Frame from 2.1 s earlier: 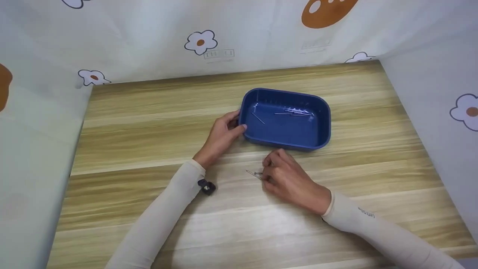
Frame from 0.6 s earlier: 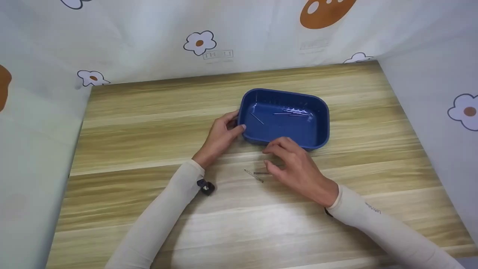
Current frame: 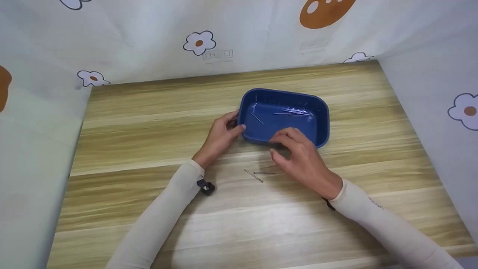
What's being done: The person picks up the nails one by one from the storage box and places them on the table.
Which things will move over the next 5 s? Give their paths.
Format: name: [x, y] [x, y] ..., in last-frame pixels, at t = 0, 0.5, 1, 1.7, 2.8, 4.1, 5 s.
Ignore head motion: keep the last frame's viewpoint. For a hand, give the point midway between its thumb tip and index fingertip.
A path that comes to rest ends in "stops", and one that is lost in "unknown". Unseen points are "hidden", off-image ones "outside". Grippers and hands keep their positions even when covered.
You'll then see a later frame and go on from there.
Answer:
left hand: [240, 120] [241, 120] [241, 120] [240, 120] [240, 119] [248, 105] [261, 111]
right hand: [268, 150] [279, 135] [294, 121] [310, 118] [318, 117] stops

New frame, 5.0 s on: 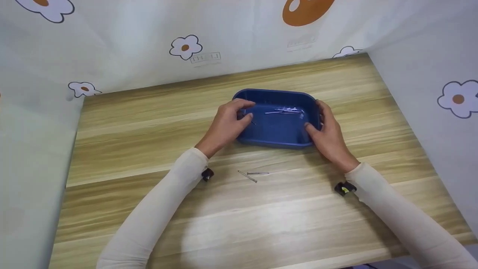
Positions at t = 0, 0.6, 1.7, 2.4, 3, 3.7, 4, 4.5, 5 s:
left hand: [250, 111] [253, 113] [259, 117] [264, 119] [263, 118] [261, 117] [261, 118] [260, 118] [257, 119]

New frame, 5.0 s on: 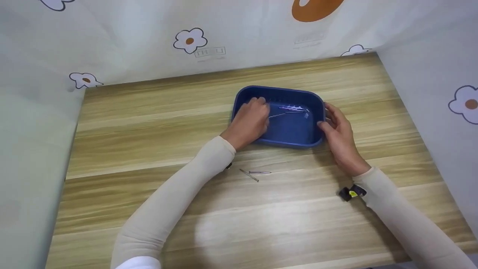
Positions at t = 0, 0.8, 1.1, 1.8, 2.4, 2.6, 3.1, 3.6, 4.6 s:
thin metal nail: [277, 115] [271, 124] [267, 132] [258, 145] [249, 152] [247, 152] [247, 154] [246, 153] hidden
left hand: [261, 117] [254, 127] [251, 134] [242, 149] [234, 155] [233, 154] [232, 154] [233, 159] [247, 133]

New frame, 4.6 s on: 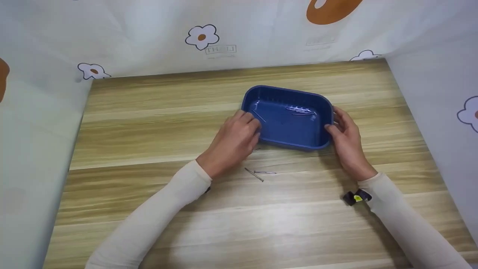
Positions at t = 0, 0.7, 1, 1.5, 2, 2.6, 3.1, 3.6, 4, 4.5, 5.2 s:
thin metal nail: [260, 117] hidden hidden hidden hidden hidden [265, 117] [268, 112] [270, 113] [268, 121] [261, 139]
left hand: [255, 133] [260, 121] [259, 118] [260, 113] [256, 118] [257, 115] [258, 117] [258, 113] [258, 114] [256, 123] [250, 140]

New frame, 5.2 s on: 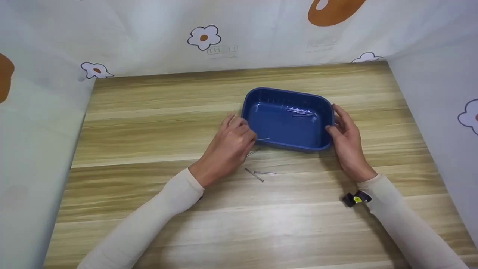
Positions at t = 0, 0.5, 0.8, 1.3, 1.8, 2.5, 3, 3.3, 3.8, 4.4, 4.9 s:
thin metal nail: [261, 140] [256, 150] [252, 155] [246, 162] [240, 168] stops
left hand: [251, 141] [247, 152] [242, 158] [238, 165] [231, 169] [233, 163] [245, 155] [252, 151] [263, 141] [269, 133] [278, 127]

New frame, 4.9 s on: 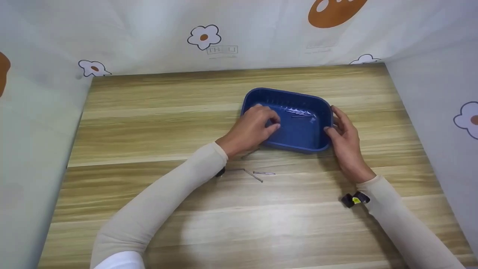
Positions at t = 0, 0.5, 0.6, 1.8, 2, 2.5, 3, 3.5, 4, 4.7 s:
thin metal nail: [300, 117] [300, 117] [300, 117] hidden hidden hidden hidden [299, 119] [295, 122] [291, 123]
left hand: [277, 128] [287, 121] [287, 120] [294, 123] [295, 123] [296, 121] [296, 121] [291, 119] [283, 120] [277, 122]

